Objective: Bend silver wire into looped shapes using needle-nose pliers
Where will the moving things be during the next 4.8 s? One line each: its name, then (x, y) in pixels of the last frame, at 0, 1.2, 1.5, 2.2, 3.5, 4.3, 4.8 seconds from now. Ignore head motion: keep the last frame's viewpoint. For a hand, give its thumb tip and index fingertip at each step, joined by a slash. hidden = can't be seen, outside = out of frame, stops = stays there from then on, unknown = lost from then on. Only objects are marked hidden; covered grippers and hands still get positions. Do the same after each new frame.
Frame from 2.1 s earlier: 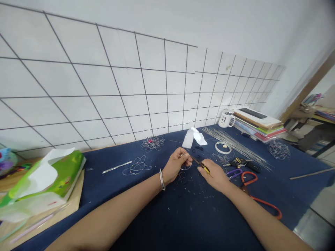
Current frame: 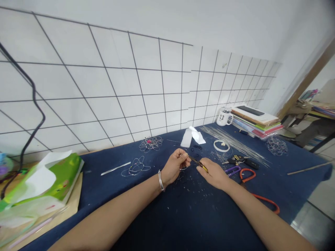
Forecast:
yellow-handled needle-nose pliers: (202, 166) (202, 167) (202, 167) (207, 162) (210, 159) (208, 161) (208, 161)
silver wire ring: (184, 164) (184, 164) (184, 164) (195, 168) (200, 170) (200, 174) (199, 175)
left hand: (188, 154)/(187, 156) (188, 154)/(187, 156) (188, 155)/(187, 156) (199, 166)/(197, 168) (200, 168)/(202, 172) (199, 167)/(200, 171) (199, 168)/(198, 172)
right hand: (199, 168)/(202, 169) (199, 169)/(201, 169) (199, 169)/(202, 171) (202, 165)/(201, 165) (206, 163)/(206, 163) (204, 165)/(204, 167) (203, 166)/(203, 167)

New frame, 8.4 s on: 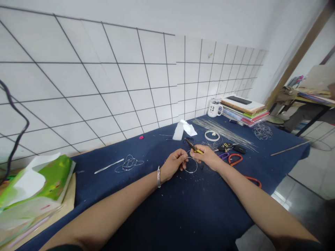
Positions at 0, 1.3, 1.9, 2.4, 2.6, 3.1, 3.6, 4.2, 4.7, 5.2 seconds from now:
yellow-handled needle-nose pliers: (196, 149) (197, 148) (197, 147) (196, 149) (196, 149) (197, 149) (204, 146) (196, 149) stops
right hand: (193, 154)/(192, 154) (194, 153)/(193, 153) (194, 153)/(194, 153) (193, 155)/(193, 154) (193, 156)/(192, 155) (194, 155)/(193, 154) (204, 140)/(201, 143) (194, 155)/(192, 153) stops

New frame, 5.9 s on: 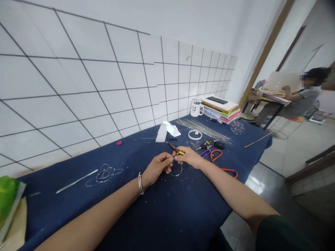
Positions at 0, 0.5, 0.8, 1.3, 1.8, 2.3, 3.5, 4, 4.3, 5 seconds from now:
yellow-handled needle-nose pliers: (178, 151) (178, 150) (177, 150) (174, 157) (169, 165) (172, 168) (175, 162) stops
silver wire ring: (175, 167) (177, 167) (174, 165) (154, 149) (159, 153) stops
bunch of bent silver wire pieces: hidden hidden hidden (148, 179) (148, 179) (148, 179) (148, 179) (148, 179) (148, 179) (150, 186)
left hand: (173, 159)/(173, 163) (173, 158)/(173, 163) (170, 155)/(171, 159) (153, 140)/(154, 145) (154, 147)/(156, 149) (155, 147)/(157, 148) (152, 145)/(156, 146) (153, 146)/(157, 147) stops
right hand: (176, 158)/(174, 155) (176, 157)/(175, 155) (176, 153)/(175, 155) (173, 161)/(172, 155) (168, 170)/(168, 163) (169, 174)/(169, 166) (158, 176)/(158, 172) (159, 180)/(161, 181) (162, 176)/(162, 175) (158, 183)/(158, 180)

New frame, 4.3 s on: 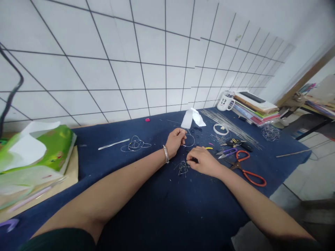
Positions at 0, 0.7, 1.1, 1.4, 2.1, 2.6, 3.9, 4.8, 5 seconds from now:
silver wire ring: (188, 140) (189, 141) (190, 143) (189, 143) (194, 153) (196, 149) (190, 147) (189, 144) (189, 144)
bunch of bent silver wire pieces: (182, 169) (184, 170) (185, 169) (187, 167) (195, 159) (197, 159) (191, 175) (186, 181) (186, 181)
left hand: (185, 131)/(187, 133) (186, 132)/(187, 135) (188, 134)/(189, 136) (191, 137)/(191, 139) (196, 143)/(195, 145) (196, 144)/(195, 147) (191, 138)/(190, 141) (188, 135)/(188, 137) (188, 135)/(187, 137)
right hand: (190, 162)/(190, 162) (186, 168)/(186, 165) (189, 163)/(187, 165) (192, 152)/(192, 158) (200, 144)/(195, 148) (200, 145)/(196, 149) (199, 168)/(194, 170) (200, 159)/(199, 161) (200, 155)/(200, 156)

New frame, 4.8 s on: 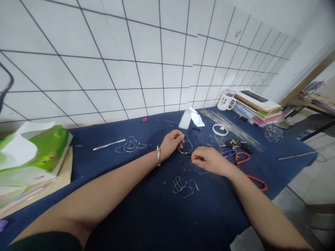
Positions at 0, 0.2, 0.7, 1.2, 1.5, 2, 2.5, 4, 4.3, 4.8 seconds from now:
silver wire ring: (185, 145) (185, 145) (189, 147) (186, 143) (186, 144) (187, 145) (188, 146) (190, 155) stops
U-shaped silver wire piece: (194, 185) (194, 185) (194, 185) (194, 185) (194, 185) (194, 188) (192, 183) (194, 150) (194, 151) (198, 148)
left hand: (184, 136)/(184, 138) (184, 136)/(183, 138) (187, 139)/(186, 141) (183, 135)/(182, 137) (183, 135)/(183, 137) (184, 136)/(183, 138) (185, 136)/(184, 139) (191, 145)/(191, 148) (192, 146)/(192, 148) (194, 146)/(194, 147)
right hand: (195, 162)/(194, 163) (196, 158)/(196, 158) (188, 158)/(193, 146) (186, 170)/(188, 170) (182, 178)/(176, 173) (193, 184)/(195, 182) (198, 183)/(197, 184) (203, 150)/(199, 151) (201, 153)/(199, 154) (204, 146)/(202, 144)

